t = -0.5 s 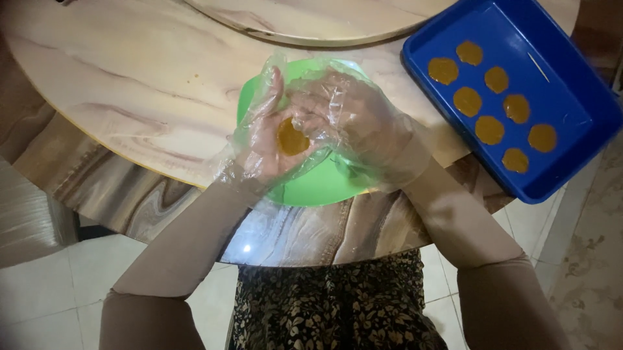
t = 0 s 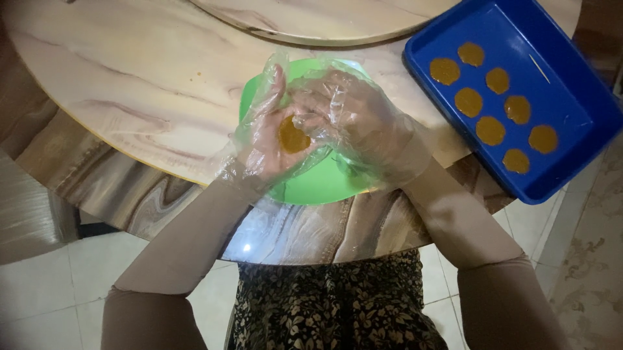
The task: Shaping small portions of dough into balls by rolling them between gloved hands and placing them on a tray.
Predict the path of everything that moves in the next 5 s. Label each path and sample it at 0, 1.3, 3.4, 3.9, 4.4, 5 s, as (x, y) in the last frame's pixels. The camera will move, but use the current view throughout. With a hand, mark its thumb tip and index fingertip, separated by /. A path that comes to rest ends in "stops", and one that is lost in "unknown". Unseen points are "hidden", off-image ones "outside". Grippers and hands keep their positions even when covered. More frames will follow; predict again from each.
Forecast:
left hand: (278, 78)/(318, 102) (284, 80)/(319, 107) (281, 64)/(321, 109) (282, 69)/(312, 110) (264, 75)/(317, 88) (258, 75)/(318, 72)
right hand: (299, 105)/(297, 99) (300, 105)/(303, 115) (319, 117)/(304, 98) (323, 97)/(313, 89) (300, 115)/(302, 104) (293, 137)/(278, 108)

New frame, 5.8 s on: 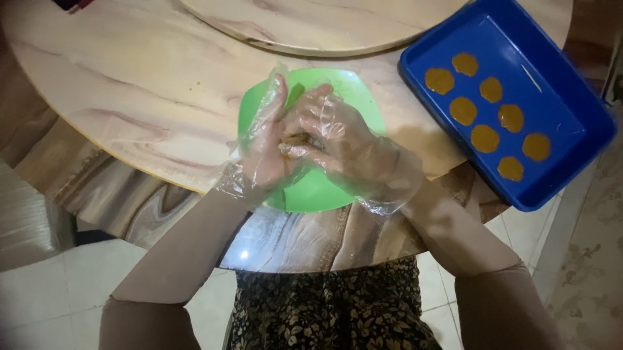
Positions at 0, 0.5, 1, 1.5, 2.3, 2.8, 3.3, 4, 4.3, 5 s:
small orange-brown dough portion: (295, 142) (304, 145) hidden hidden (289, 128) (287, 118) (283, 124) (271, 113) (268, 114) (290, 135)
left hand: (279, 79)/(304, 81) (264, 79)/(326, 85) (256, 71)/(317, 76) (230, 57)/(296, 55) (263, 58)/(282, 74) (248, 69)/(314, 83) (248, 73)/(274, 63) (219, 67)/(314, 68) (216, 67)/(301, 77) (274, 67)/(321, 94)
right hand: (284, 149)/(287, 136) (291, 132)/(298, 116) (312, 134)/(307, 124) (299, 89)/(271, 76) (295, 107)/(280, 101) (321, 52)/(286, 66) (279, 141)/(262, 101) (305, 168)/(270, 120) (282, 139)/(271, 111) (288, 130)/(284, 119)

